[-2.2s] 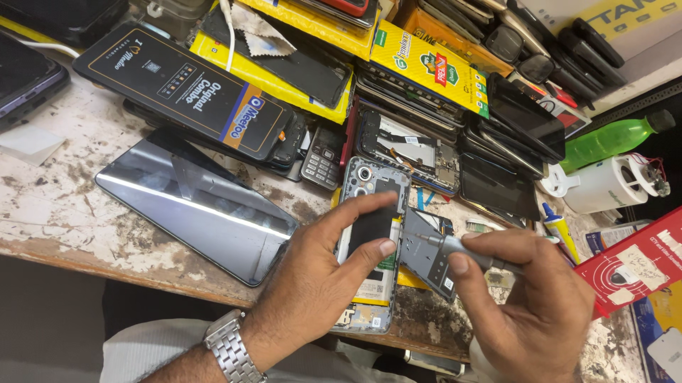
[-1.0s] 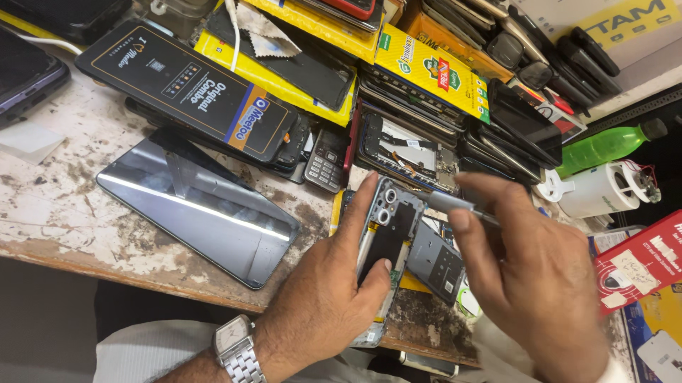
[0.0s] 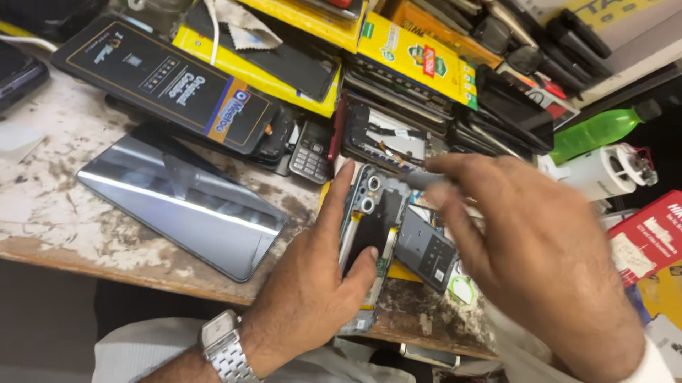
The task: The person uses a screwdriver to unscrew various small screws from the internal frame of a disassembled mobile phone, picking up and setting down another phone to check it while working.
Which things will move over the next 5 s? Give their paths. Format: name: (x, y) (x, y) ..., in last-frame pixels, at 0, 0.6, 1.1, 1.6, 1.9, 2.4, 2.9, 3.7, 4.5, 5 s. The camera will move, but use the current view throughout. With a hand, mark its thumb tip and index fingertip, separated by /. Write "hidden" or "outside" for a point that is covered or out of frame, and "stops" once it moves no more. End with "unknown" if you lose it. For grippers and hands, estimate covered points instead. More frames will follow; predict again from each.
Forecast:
opened smartphone with exposed battery: (369, 243) (361, 238) (370, 240) (511, 230) (383, 205) (351, 246) (367, 254) (368, 253) (374, 256) (375, 257)
silver precision screwdriver: (428, 181) (418, 172) (438, 174) (492, 230) (516, 254) (464, 247) (475, 263) (469, 272) (444, 220) (433, 220)
left hand: (374, 255)/(344, 152) (369, 253)/(338, 152) (377, 249)/(343, 143) (497, 268)/(593, 252) (388, 221)/(378, 110) (353, 247)/(337, 167) (391, 250)/(392, 236) (384, 249)/(389, 232) (375, 265)/(356, 200) (375, 266)/(360, 196)
right hand: (432, 197)/(446, 169) (422, 190)/(442, 169) (440, 186)/(456, 168) (616, 280)/(629, 277) (518, 255)/(535, 244) (451, 248)/(464, 237) (468, 269)/(486, 252) (458, 277)/(475, 258) (442, 228)/(458, 213) (429, 230)/(441, 213)

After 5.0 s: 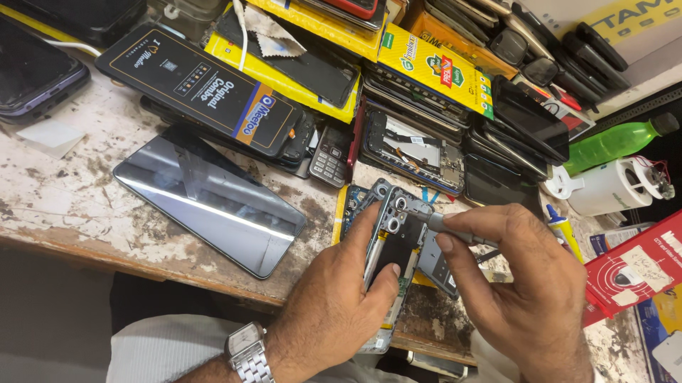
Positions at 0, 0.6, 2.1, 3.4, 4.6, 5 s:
opened smartphone with exposed battery: (392, 263) (388, 263) (385, 257) (370, 254) (358, 259) (353, 256)
silver precision screwdriver: (453, 228) (450, 223) (436, 217) (491, 260) (464, 308) (464, 308)
left hand: (393, 271)/(378, 202) (394, 273)/(371, 208) (384, 265)/(362, 197) (373, 245)/(356, 189) (362, 251)/(347, 192) (354, 252)/(342, 196)
right hand: (448, 238)/(462, 221) (455, 247)/(467, 210) (439, 239)/(458, 215) (493, 262)/(505, 261) (427, 358)/(451, 301) (471, 317)/(532, 263)

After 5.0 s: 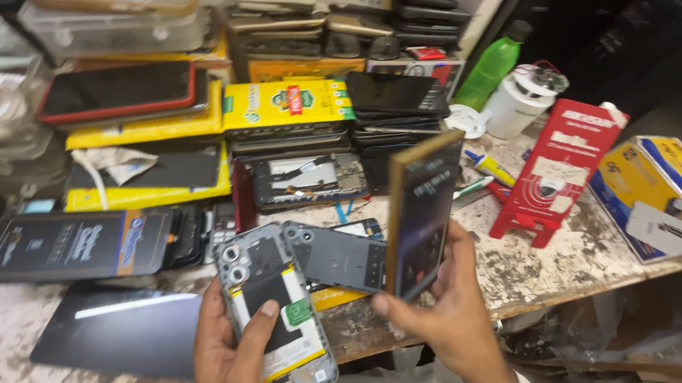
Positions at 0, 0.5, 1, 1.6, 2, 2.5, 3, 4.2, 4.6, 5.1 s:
opened smartphone with exposed battery: (274, 311) (271, 307) (261, 302) (260, 302) (270, 321) (280, 316) (282, 315) (281, 307) stops
silver precision screwdriver: (424, 283) (424, 283) (424, 283) (424, 283) (424, 283) (433, 284) (462, 256) (385, 283) (379, 288) (381, 288)
smartphone in a brown case: (424, 216) (447, 186) (647, 143) (632, 141) (570, 158) (425, 222) stops
left hand: (270, 308)/(240, 264) (268, 310)/(239, 268) (260, 308)/(250, 267) (253, 301)/(236, 260) (269, 320)/(240, 274) (278, 311)/(247, 264) (277, 310)/(244, 261) (291, 298)/(298, 285) stops
right hand: (380, 312)/(421, 229) (435, 250)/(436, 200) (516, 214)/(580, 171) (533, 177)/(608, 167) (522, 195)/(610, 182) (414, 285)/(423, 266) (433, 263)/(434, 248) (356, 298)/(362, 280) (355, 302)/(358, 285) (358, 301)/(360, 285)

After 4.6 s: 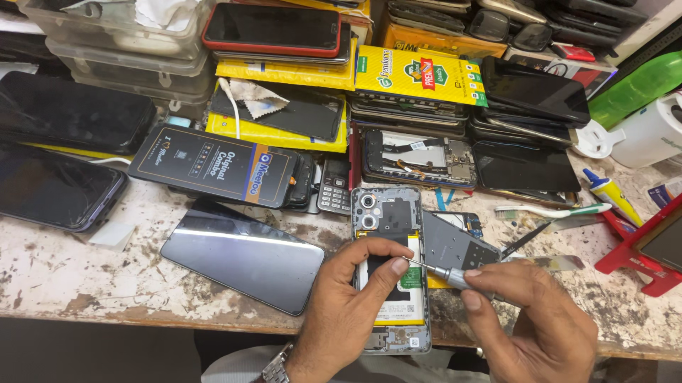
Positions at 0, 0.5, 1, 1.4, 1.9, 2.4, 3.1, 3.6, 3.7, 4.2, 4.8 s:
opened smartphone with exposed battery: (391, 270) (391, 271) (377, 235) (370, 232) (371, 231) (372, 229) (373, 232) (371, 232) (371, 234) stops
silver precision screwdriver: (469, 282) (470, 283) (514, 286) (491, 306) (486, 303) (461, 327) (444, 339) (439, 343) stops
left hand: (403, 265)/(408, 260) (405, 267)/(408, 260) (389, 264)/(366, 193) (386, 268)/(351, 192) (384, 268)/(353, 192) (386, 264)/(354, 189) (386, 265)/(355, 194) (386, 267)/(353, 194) (386, 269)/(353, 195) (388, 272)/(358, 197) (391, 274)/(357, 196)
right hand: (468, 289)/(480, 274) (472, 289)/(483, 275) (509, 291)/(522, 277) (491, 313)/(498, 300) (480, 314)/(485, 299) (453, 334)/(458, 322) (461, 371)/(455, 330) (452, 375)/(450, 328) (457, 372)/(454, 328) (456, 381)/(456, 339) (447, 374)/(450, 337)

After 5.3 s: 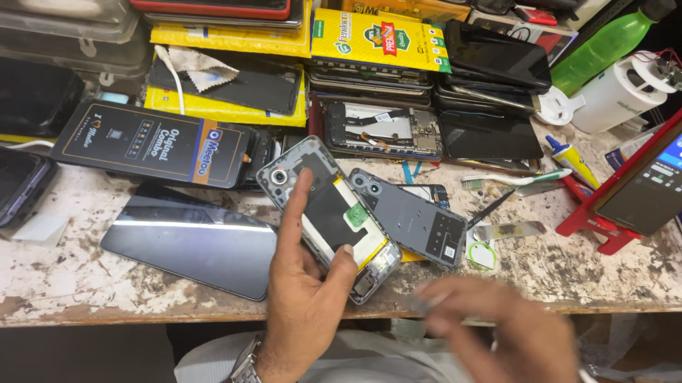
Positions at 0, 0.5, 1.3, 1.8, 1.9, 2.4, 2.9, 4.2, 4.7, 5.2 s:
opened smartphone with exposed battery: (329, 218) (327, 227) (351, 240) (353, 244) (352, 244) (283, 231) (354, 190) (357, 191) (334, 220) (356, 252)
silver precision screwdriver: (424, 307) (451, 235) (434, 255) (438, 259) (439, 258) (580, 237) (582, 232) (570, 235) (558, 261) (504, 273)
left hand: (349, 253)/(307, 173) (345, 236)/(343, 204) (367, 244)/(370, 235) (366, 245)/(371, 236) (368, 244)/(371, 229) (211, 209)/(320, 168) (390, 246)/(283, 145) (387, 245)/(295, 149) (308, 196)/(362, 170) (320, 214)/(394, 224)
right hand: (422, 313)/(431, 294) (448, 243)/(455, 226) (435, 263)/(451, 248) (438, 265)/(454, 252) (444, 264)/(460, 250) (590, 270)/(589, 250) (593, 245)/(586, 234) (581, 251)/(587, 243) (571, 263)/(589, 266) (511, 276)/(544, 266)

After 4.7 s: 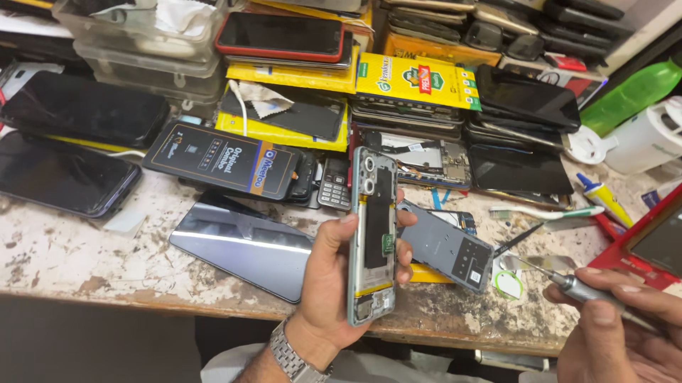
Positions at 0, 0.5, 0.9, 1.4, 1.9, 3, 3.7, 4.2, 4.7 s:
opened smartphone with exposed battery: (373, 236) (390, 268) (397, 277) (397, 278) (396, 277) (395, 275) (382, 264) (404, 277) (410, 283)
silver precision screwdriver: (591, 296) (533, 299) (480, 271) (459, 265) (460, 266) (459, 254) (529, 253) (514, 256) (491, 283)
left hand: (353, 212)/(400, 194) (360, 231)/(426, 245) (365, 242)/(424, 258) (370, 243)/(425, 262) (366, 243)/(420, 265) (366, 241)/(421, 257) (344, 232)/(410, 233) (403, 256)/(371, 202) (422, 274)/(429, 264)
right hand: (604, 299)/(624, 303) (540, 303)/(573, 295) (482, 284)/(503, 267) (463, 281)/(478, 264) (474, 287)/(485, 257) (469, 274)/(479, 242) (526, 254)/(528, 239) (509, 262)/(512, 246) (496, 289)/(505, 269)

